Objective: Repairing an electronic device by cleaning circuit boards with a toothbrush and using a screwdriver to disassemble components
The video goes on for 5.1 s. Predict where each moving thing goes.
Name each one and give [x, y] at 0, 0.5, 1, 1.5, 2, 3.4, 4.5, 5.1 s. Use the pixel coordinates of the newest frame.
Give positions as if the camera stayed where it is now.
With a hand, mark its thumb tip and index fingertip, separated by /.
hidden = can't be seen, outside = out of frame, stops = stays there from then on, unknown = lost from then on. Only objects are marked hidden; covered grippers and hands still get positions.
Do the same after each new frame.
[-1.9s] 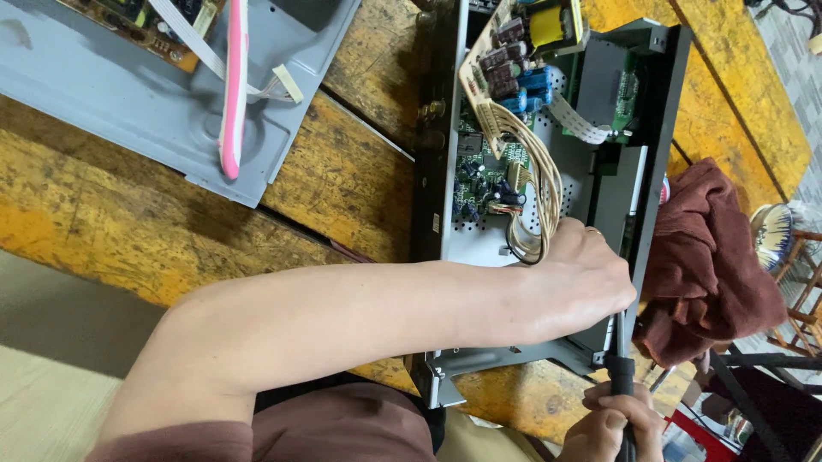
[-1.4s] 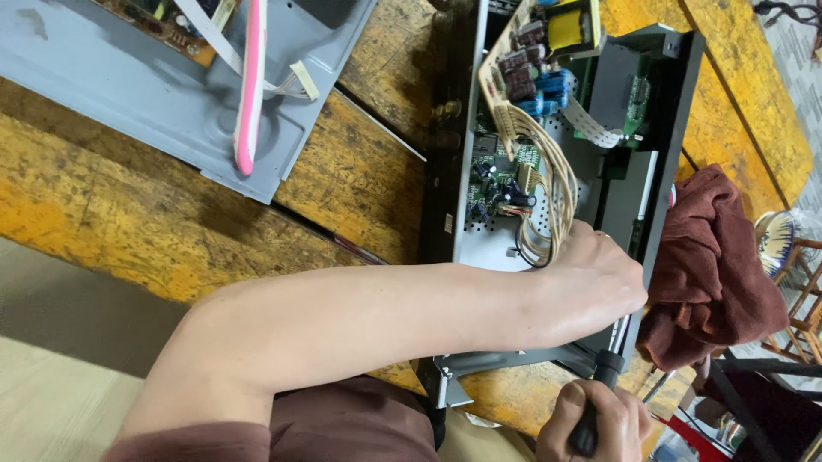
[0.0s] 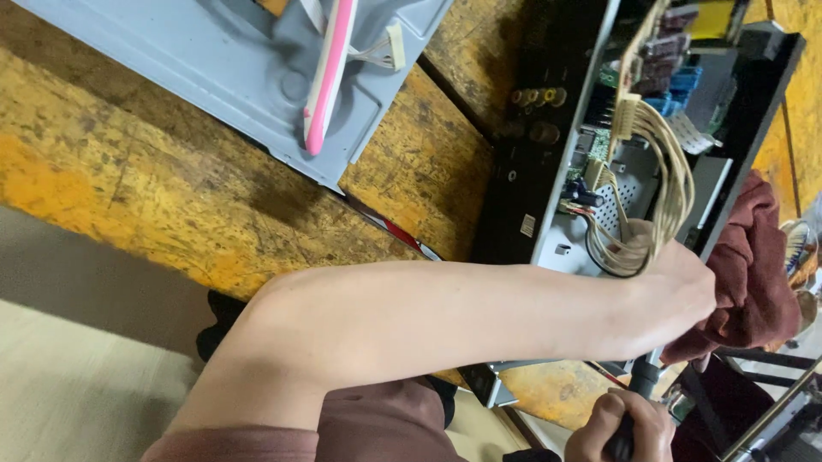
black-handled screwdriver: [641, 382] [683, 388] [706, 402] [696, 397] [659, 394] [683, 434] [665, 428] outside
open metal chassis with black front panel: [623, 193] [633, 204] [619, 207] [601, 201] [608, 202] [604, 193] [605, 206] [590, 208]
beige power board with yellow transformer and blue capacitors: [674, 45] [674, 45] [674, 45] [674, 45] [674, 45] [674, 45] [674, 45] [651, 15]
left hand: [733, 195]/[722, 243] [782, 216]/[768, 211] [687, 332]/[683, 316] [621, 289]/[623, 315] [625, 283]/[621, 308] [607, 279]/[619, 303] [615, 280]/[619, 302] [607, 274]/[603, 284]
right hand: [618, 388]/[613, 388] [671, 402]/[661, 402] [704, 424]/[685, 426] [685, 405]/[668, 407] [634, 413]/[624, 417] [668, 439]/[649, 443] [641, 430]/[622, 433] outside

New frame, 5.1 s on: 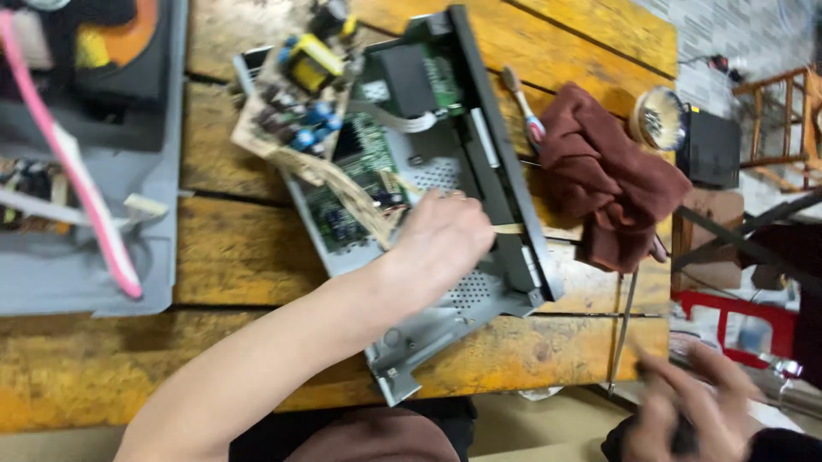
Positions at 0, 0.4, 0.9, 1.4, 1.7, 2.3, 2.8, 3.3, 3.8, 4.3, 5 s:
black-handled screwdriver: [668, 404] [576, 286] [590, 284] [586, 314] [591, 301] [722, 285] [721, 381] [617, 368] [589, 340] [591, 339] [589, 358]
open metal chassis with black front panel: [411, 205] [438, 226] [509, 239] [498, 253] [579, 264] [657, 271] [580, 261] [520, 229] [475, 210] [455, 204] [451, 197]
beige power board with yellow transformer and blue capacitors: [298, 90] [284, 107] [349, 109] [319, 104] [361, 100] [388, 91] [363, 110] [340, 110] stops
left hand: [461, 244]/[461, 253] [459, 232]/[481, 238] [490, 327]/[499, 292] [444, 396]/[415, 380] [569, 427]/[498, 421] [670, 426]/[567, 437] [560, 411]/[500, 402] [531, 388]/[482, 374] [511, 365]/[469, 381] [490, 360]/[457, 375] [476, 349]/[454, 378]
right hand: [671, 372]/[649, 349] [554, 294]/[547, 268] [573, 294]/[578, 298] [558, 325]/[568, 260] [582, 314]/[586, 249] [701, 272]/[714, 226] [771, 393]/[704, 358] [611, 379]/[626, 375] [576, 340]/[585, 351] [594, 335]/[591, 344] [588, 365]/[591, 374]

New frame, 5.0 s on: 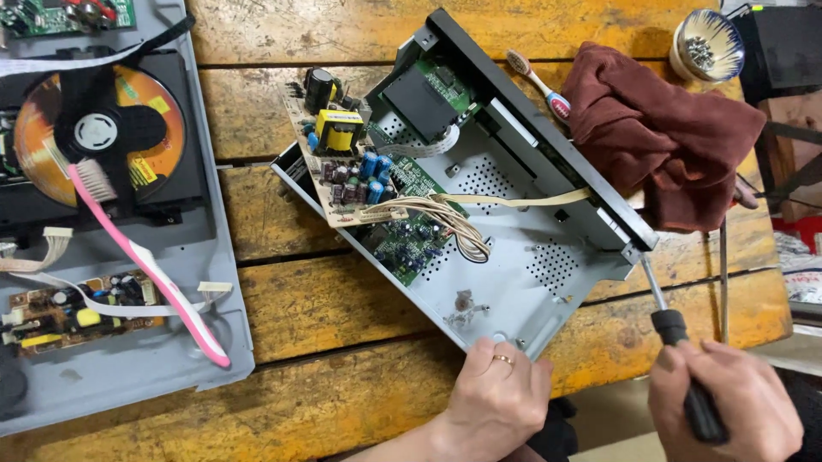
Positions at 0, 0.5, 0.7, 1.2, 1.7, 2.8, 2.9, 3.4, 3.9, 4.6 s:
black-handled screwdriver: [676, 340] [648, 302] [688, 290] [709, 346] [665, 264] [657, 141] [686, 111] [614, 90] [572, 140] [566, 132]
open metal chassis with black front panel: [475, 199] [466, 198] [466, 198] [471, 194] [475, 198] [527, 208] [527, 208] [469, 203] [446, 194] [462, 204]
left hand: [539, 353]/[523, 387] [528, 363]/[522, 385] [525, 366]/[522, 384] [528, 366]/[524, 375] [543, 357]/[527, 389] [367, 259]/[352, 221] [281, 214]/[252, 159] [375, 220]/[260, 151] [342, 214]/[264, 142] [368, 233]/[269, 139]
right hand: [676, 349]/[683, 358] [632, 296]/[647, 307] [693, 290]/[697, 296] [724, 360]/[707, 370] [614, 262]/[651, 219] [689, 104]/[681, 91] [774, 54]/[684, 82] [605, 80]/[608, 68] [564, 142]/[577, 132] [540, 171]/[540, 124]

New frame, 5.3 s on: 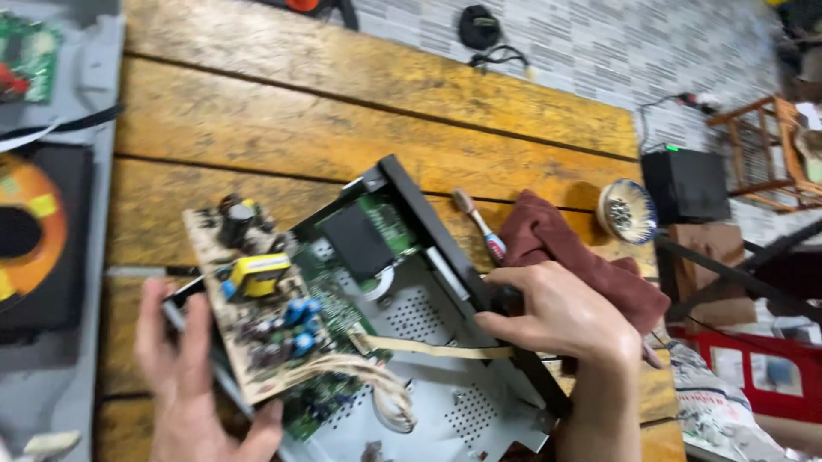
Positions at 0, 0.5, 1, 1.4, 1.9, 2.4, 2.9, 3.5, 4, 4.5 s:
black-handled screwdriver: [505, 298] [496, 302] [464, 361] [441, 226] [430, 226] [422, 233] [422, 230] [542, 313] [725, 382] [620, 357]
open metal chassis with black front panel: [385, 340] [382, 341] [340, 359] [340, 361] [345, 363] [344, 357] [334, 352] [356, 381] [353, 412] [351, 407]
beige power board with yellow transformer and blue capacitors: [259, 295] [257, 292] [234, 276] [238, 281] [244, 281] [246, 280] [228, 286] [225, 277] stops
left hand: [239, 342]/[184, 298] [280, 384]/[165, 325] [207, 345]/[116, 284] [199, 358]/[132, 281] [198, 360]/[131, 278] [196, 349]/[125, 284] [209, 337]/[141, 279] [204, 341]/[125, 285] [202, 357]/[115, 296] [199, 354]/[104, 295]
right hand: [479, 318]/[489, 289] [471, 323]/[491, 292] [448, 358]/[480, 346] [406, 229]/[428, 196] [398, 235]/[416, 219] [406, 240]/[421, 214] [405, 236]/[410, 202] [521, 307]/[510, 250] [778, 404]/[727, 363] [614, 344]/[604, 344]

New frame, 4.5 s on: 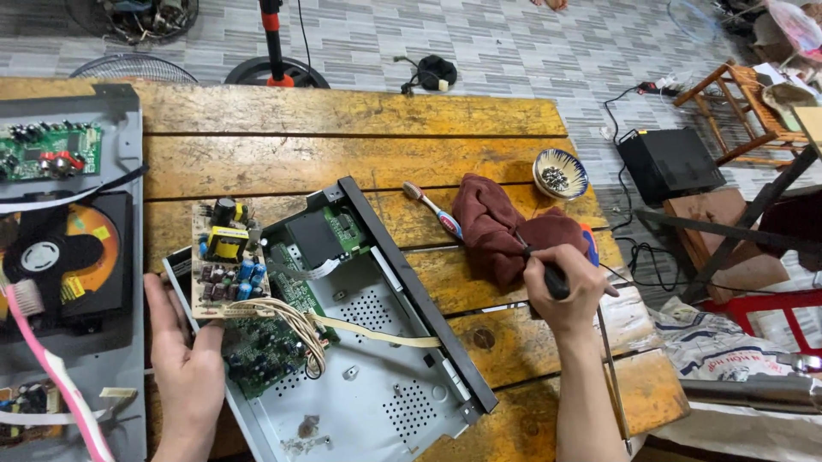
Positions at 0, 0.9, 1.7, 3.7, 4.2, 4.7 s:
black-handled screwdriver: [546, 269] [510, 370] [524, 272] [537, 264] [558, 263] [574, 268]
open metal chassis with black front panel: [334, 340] [337, 347] [356, 318] [368, 349] [382, 359] [381, 354]
beige power board with yellow transformer and blue capacitors: [231, 259] [230, 263] [235, 274] [242, 387] [253, 430] [253, 414]
left hand: [216, 318]/[148, 281] [210, 329]/[143, 287] [256, 344]/[172, 320] [269, 456]/[174, 435] unknown
right hand: [538, 260]/[532, 263] [479, 405]/[494, 392] [493, 287]/[512, 277] [516, 274]/[526, 267] [556, 270]/[547, 249] [579, 278]/[568, 257]

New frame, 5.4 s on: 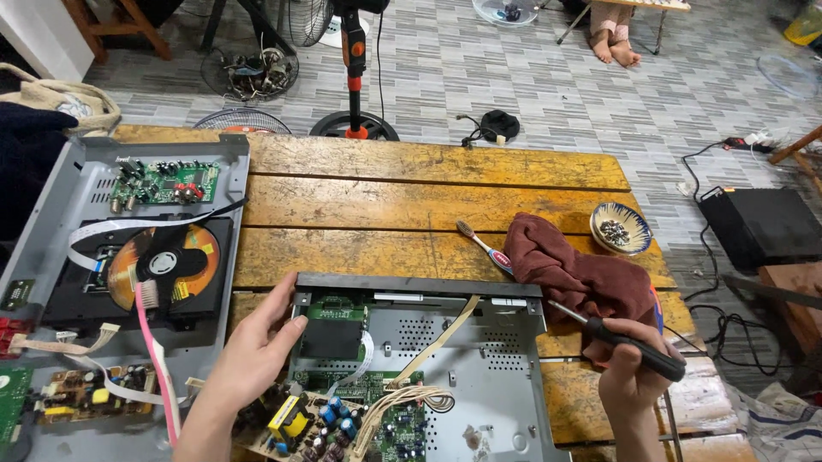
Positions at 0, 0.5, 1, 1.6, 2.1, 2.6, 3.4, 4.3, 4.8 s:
black-handled screwdriver: [614, 339] [584, 290] [576, 303] [575, 305] [608, 288] [564, 287] [609, 307] [491, 295] [511, 260]
beige power board with yellow transformer and blue capacitors: [298, 426] [298, 426] [298, 426] [318, 422] [358, 422] [390, 433] [376, 439] stops
left hand: [300, 319]/[292, 271] [279, 336]/[279, 312] [273, 435]/[295, 352] [288, 442]/[294, 391] [335, 431]/[329, 401] [380, 427]/[356, 416] [325, 352]/[302, 311] [350, 362]/[282, 270] [357, 366]/[291, 270]
right hand: [629, 346]/[609, 325] [547, 303]/[557, 283] [529, 329]/[549, 297] [529, 334]/[551, 300] [560, 320]/[583, 291] [519, 326]/[544, 286] [588, 304]/[601, 294] [488, 293]/[494, 279] [506, 268]/[516, 256]

